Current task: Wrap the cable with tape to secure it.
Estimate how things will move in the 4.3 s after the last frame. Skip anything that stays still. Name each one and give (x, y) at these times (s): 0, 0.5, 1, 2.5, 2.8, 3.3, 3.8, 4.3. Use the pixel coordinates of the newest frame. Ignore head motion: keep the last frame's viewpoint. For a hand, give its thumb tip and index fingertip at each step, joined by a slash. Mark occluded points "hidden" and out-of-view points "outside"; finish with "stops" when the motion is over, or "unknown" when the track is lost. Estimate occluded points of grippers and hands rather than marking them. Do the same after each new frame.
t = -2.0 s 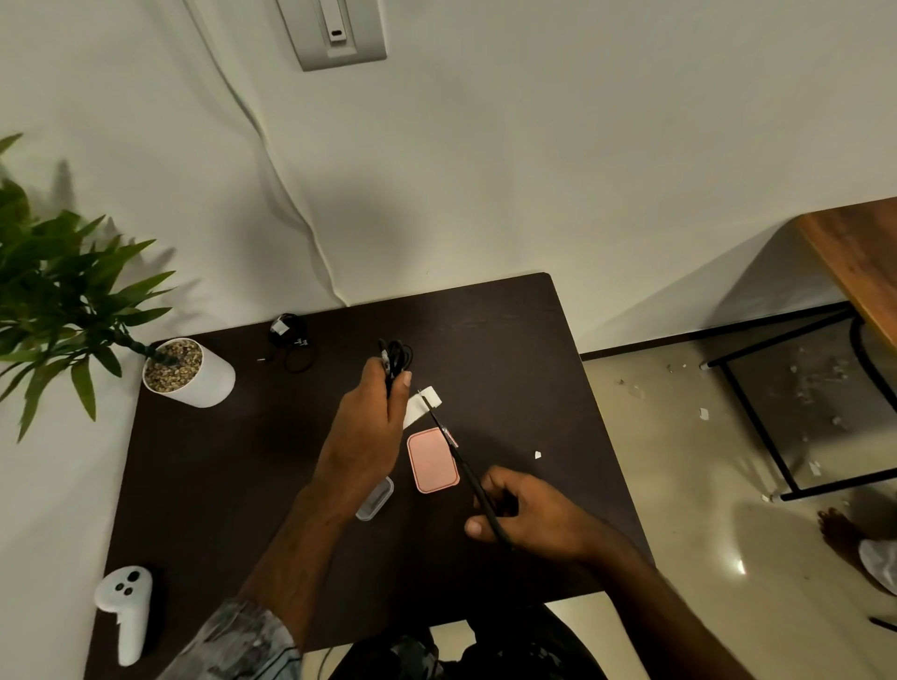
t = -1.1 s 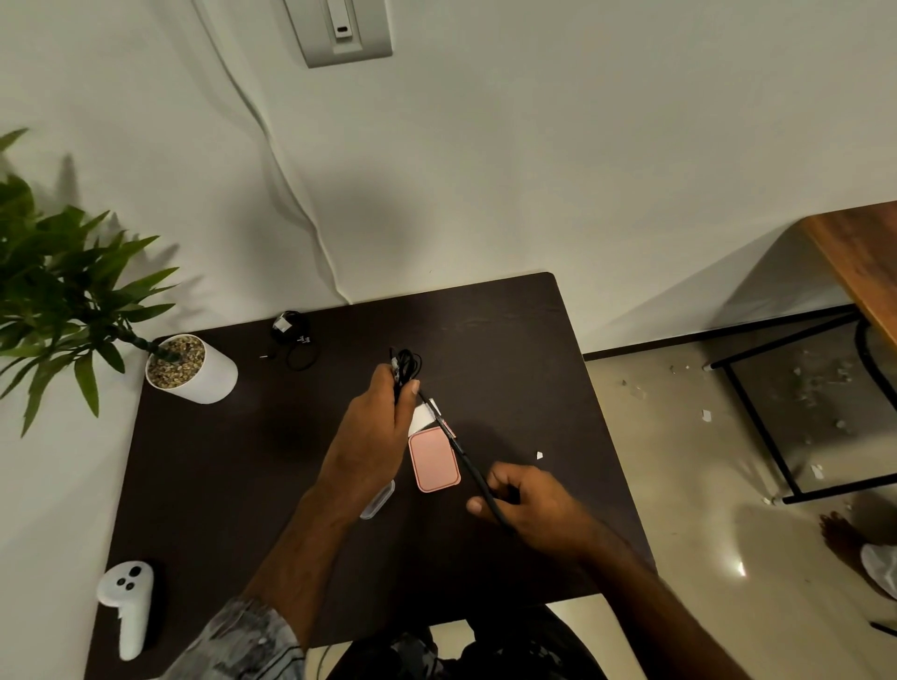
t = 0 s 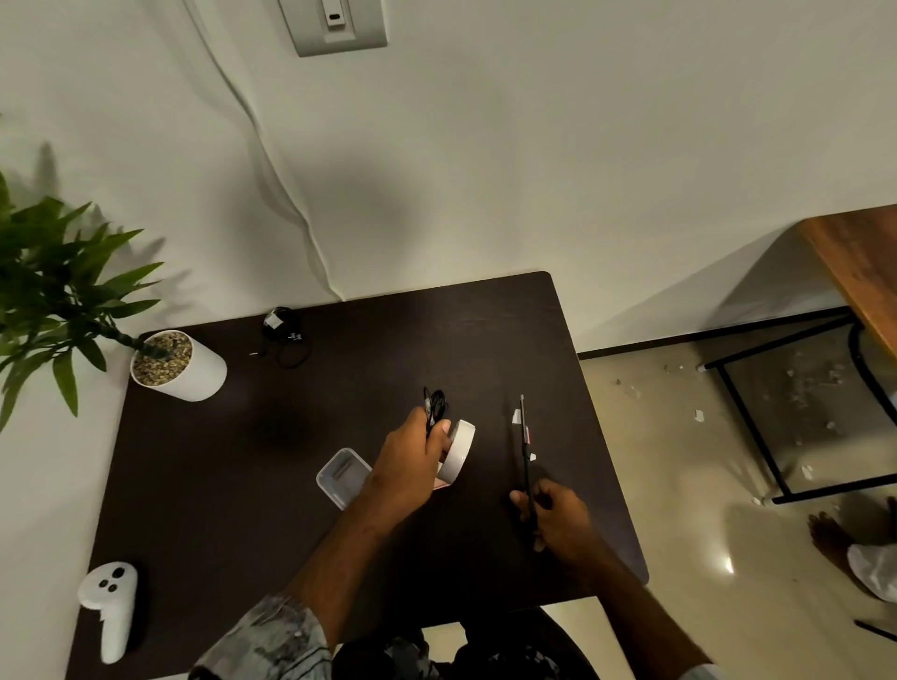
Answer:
bundled black cable: (435, 408) (435, 427) (448, 428) (460, 432) (470, 434) (467, 432) (458, 425) (448, 425)
black-handled scissors: (527, 461) (512, 461) (502, 461) (488, 475) stops
roll of white tape: (455, 450) (461, 446) (465, 433) (445, 392) stops
small piece of white tape: (516, 416) (499, 422) (490, 421) (487, 455) (493, 454) (503, 445) (543, 446) (550, 442)
left hand: (441, 419)/(439, 430) (449, 435)/(453, 442) (458, 435)/(466, 431) (466, 444)/(453, 441) (467, 463)/(456, 442) (472, 447)/(461, 448) (463, 436)/(464, 446) (460, 433)/(460, 449)
right hand: (515, 499)/(524, 512) (505, 503)/(511, 514) (498, 504)/(498, 513) (496, 452)/(492, 435) (498, 454)/(495, 455) (513, 443)/(512, 441) (550, 444)/(551, 445) (555, 437)/(556, 437)

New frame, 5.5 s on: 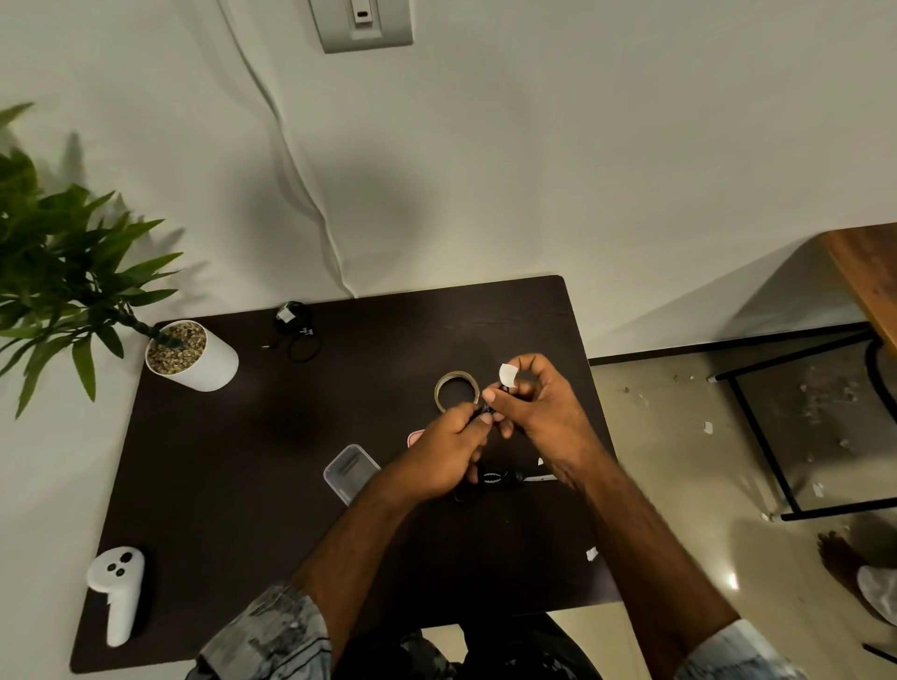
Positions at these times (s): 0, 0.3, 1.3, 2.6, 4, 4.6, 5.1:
bundled black cable: (482, 409) (489, 397) (499, 372) (494, 358) (477, 374) (485, 358) (483, 364)
small piece of white tape: (507, 374) (520, 362) (488, 388) (491, 369) (480, 372) (481, 360) (482, 363)
left hand: (489, 414)/(495, 430) (482, 412)/(489, 429) (486, 391)/(499, 384) (471, 363)/(496, 371) (472, 367)/(483, 372) (480, 372)/(487, 358) (484, 369)/(492, 368)
right hand: (487, 394)/(502, 372) (508, 370)/(514, 362) (497, 388)/(492, 381) (492, 385)/(490, 375) (493, 378)/(490, 367) (491, 370)/(495, 353) (493, 367)/(491, 355)

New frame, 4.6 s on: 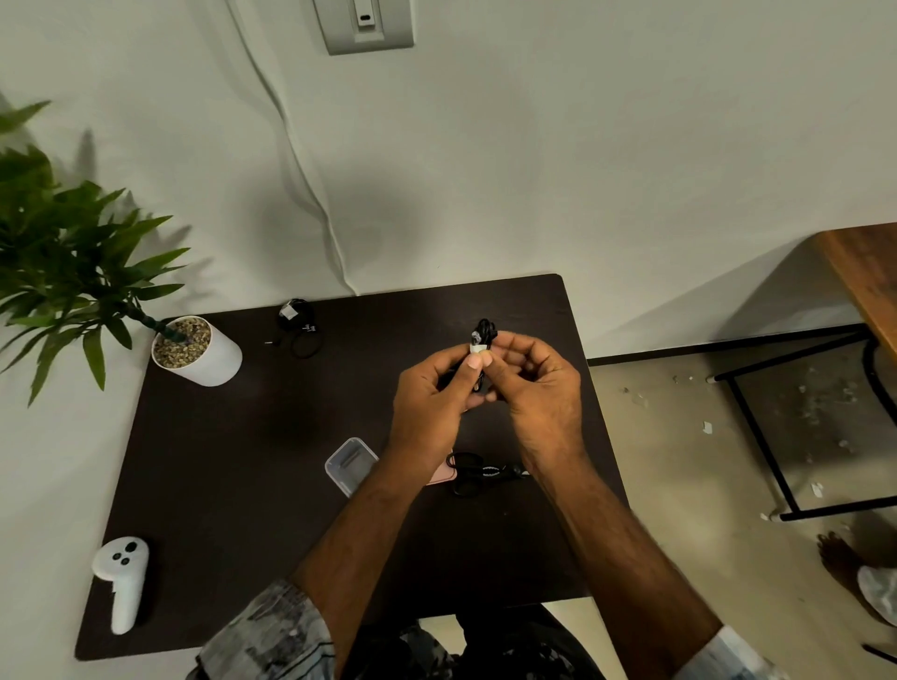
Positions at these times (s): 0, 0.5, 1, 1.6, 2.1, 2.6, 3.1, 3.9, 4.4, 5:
bundled black cable: (482, 348) (480, 354) (472, 350) (476, 351) (478, 353) (484, 361) (494, 374) (498, 375) (498, 373) (484, 380)
small piece of white tape: (478, 349) (479, 352) (475, 348) (479, 349) (478, 347) (484, 352) (497, 356) (508, 348) (520, 344) (515, 351)
right hand: (488, 359)/(492, 343) (490, 357)/(489, 345) (491, 361)/(487, 344) (494, 357)/(488, 346) (490, 361)/(481, 342) (495, 367)/(491, 343) (512, 346)/(508, 354) (528, 336)/(521, 349) (543, 331)/(540, 340) (531, 344)/(522, 338)

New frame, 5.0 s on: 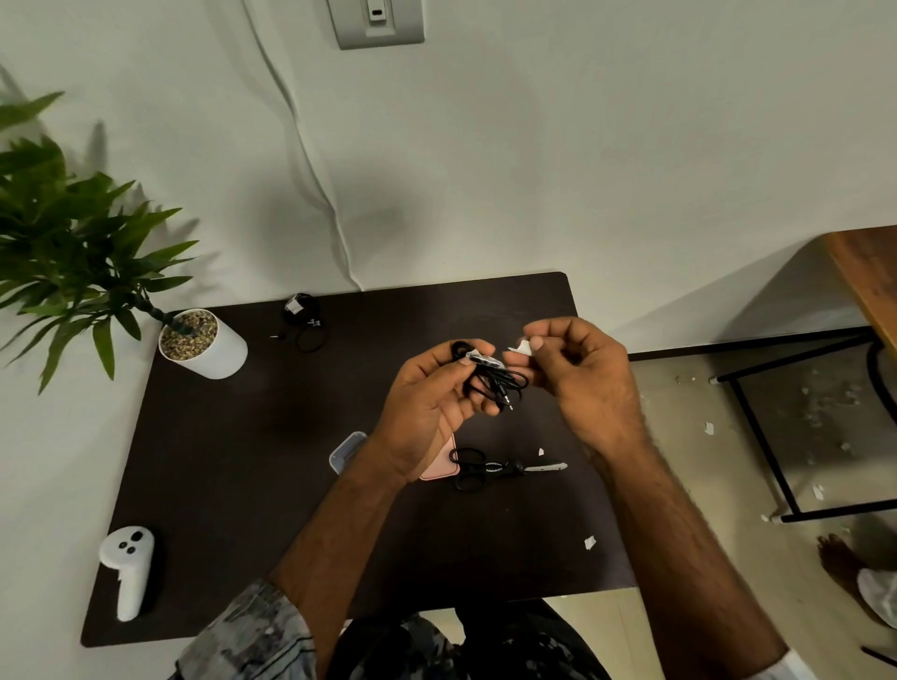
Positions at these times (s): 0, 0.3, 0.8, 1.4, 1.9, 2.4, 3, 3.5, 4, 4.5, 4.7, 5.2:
bundled black cable: (491, 374) (489, 375) (475, 353) (467, 351) (465, 351) (470, 369) (469, 372) (442, 351) (463, 349) (437, 343) (449, 351) (449, 359)
small piece of white tape: (521, 346) (505, 351) (507, 343) (513, 344) (508, 339) hidden hidden (494, 359) (490, 356) hidden hidden hidden
left hand: (471, 364)/(495, 352) (472, 366)/(496, 354) (454, 355)/(473, 338) (453, 345)/(468, 329) (450, 347)/(468, 333) (457, 348)/(481, 345) (445, 350)/(470, 350) (424, 339)/(439, 341) (438, 345)/(460, 334) (422, 332)/(437, 319) (428, 334)/(450, 329) (422, 343)/(446, 336)
right hand: (537, 340)/(528, 334) (524, 334)/(502, 346) (516, 344)/(514, 333) (497, 349)/(501, 333) (525, 335)/(506, 332) (485, 358)/(478, 360) (493, 345)/(485, 362) (461, 385)/(471, 343) (452, 371)/(462, 332) (470, 360)/(464, 374) (459, 370)/(460, 373) (473, 364)/(455, 345)

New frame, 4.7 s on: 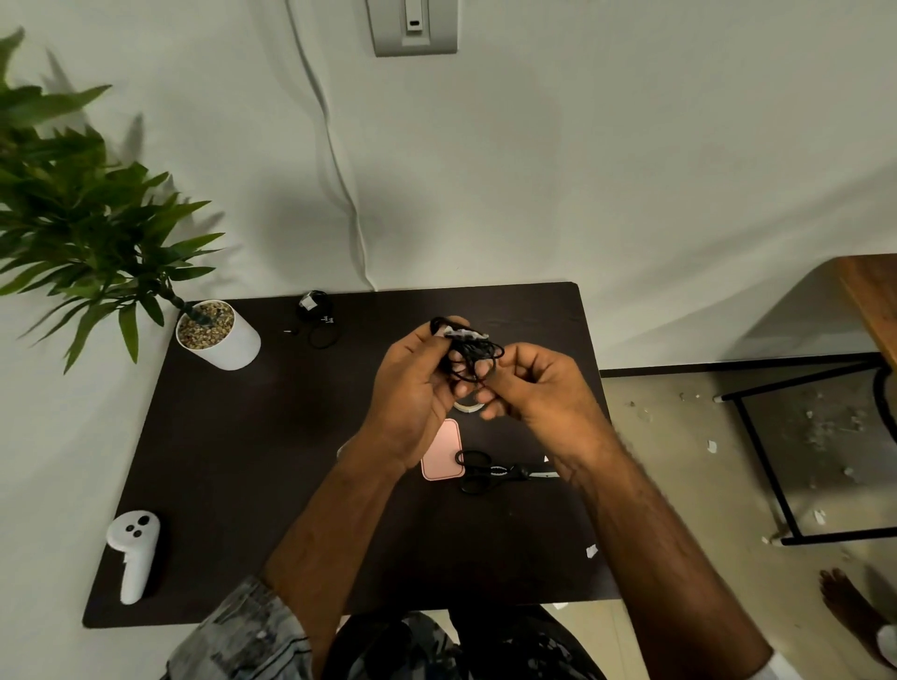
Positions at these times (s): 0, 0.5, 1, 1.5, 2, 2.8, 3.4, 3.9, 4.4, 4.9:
bundled black cable: (468, 351) (468, 358) (460, 359) (445, 365) (407, 365) (477, 403) (469, 408) (474, 389) stops
small piece of white tape: hidden hidden hidden (479, 367) (486, 376) (498, 391) (509, 381) (510, 371) (511, 374) (492, 396)
left hand: (449, 333)/(471, 328) (442, 341)/(466, 336) (439, 338)/(460, 330) (434, 349)/(450, 333) (398, 348)/(408, 330) (455, 345)/(483, 353) (480, 367)/(497, 410) (469, 357)/(490, 364) (462, 351)/(473, 346) (464, 358)/(473, 356)
right hand: (477, 369)/(477, 372) (491, 364)/(475, 344) (488, 342)/(467, 345) (463, 367)/(459, 353) (477, 374)/(475, 361) (468, 406)/(467, 398) (486, 389)/(484, 388) (487, 378)/(486, 378) (475, 396)/(470, 363) (457, 405)/(462, 407)

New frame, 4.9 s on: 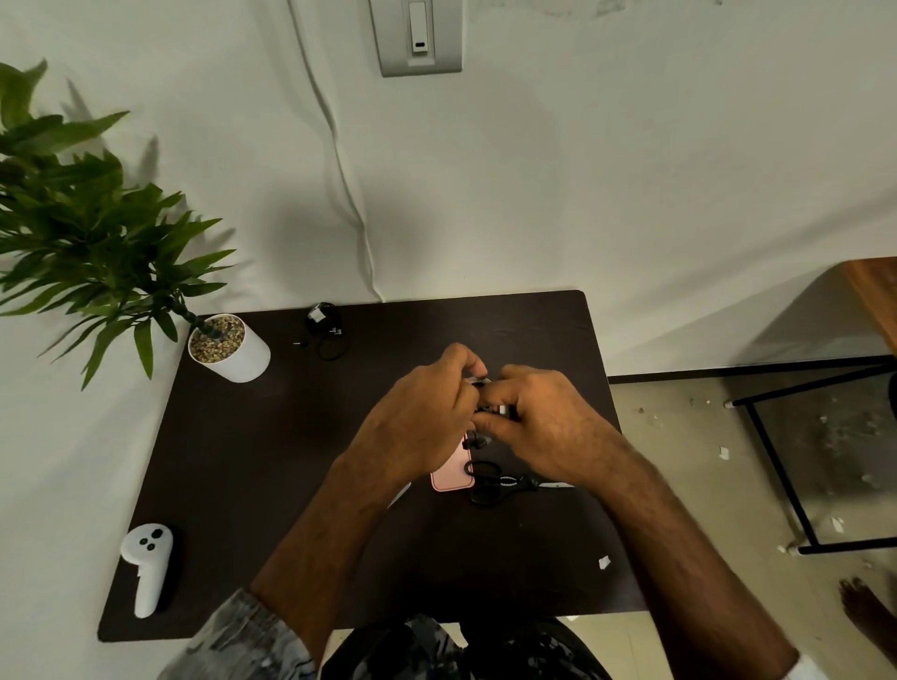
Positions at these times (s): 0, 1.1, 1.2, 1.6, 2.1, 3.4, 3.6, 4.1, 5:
bundled black cable: (479, 408) (498, 378) (500, 377) (503, 374) (490, 380) (470, 381) (473, 378) stops
small piece of white tape: (502, 409) hidden hidden hidden hidden (502, 357) (504, 345) (496, 340) (481, 363)
left hand: (473, 371)/(482, 370) (416, 332)/(417, 309) (407, 328)/(407, 314) (470, 361)/(487, 369) (491, 369)/(501, 357) (471, 359)/(491, 356) (473, 357)/(493, 351) (473, 353)/(488, 338) (472, 360)/(484, 344)
right hand: (467, 419)/(472, 421) (500, 394)/(488, 404) (504, 393)/(492, 403) (509, 390)/(494, 401) (497, 390)/(480, 398) (508, 354)/(509, 352) (500, 353)/(496, 358) (490, 348)/(475, 353) (485, 368)/(479, 358)

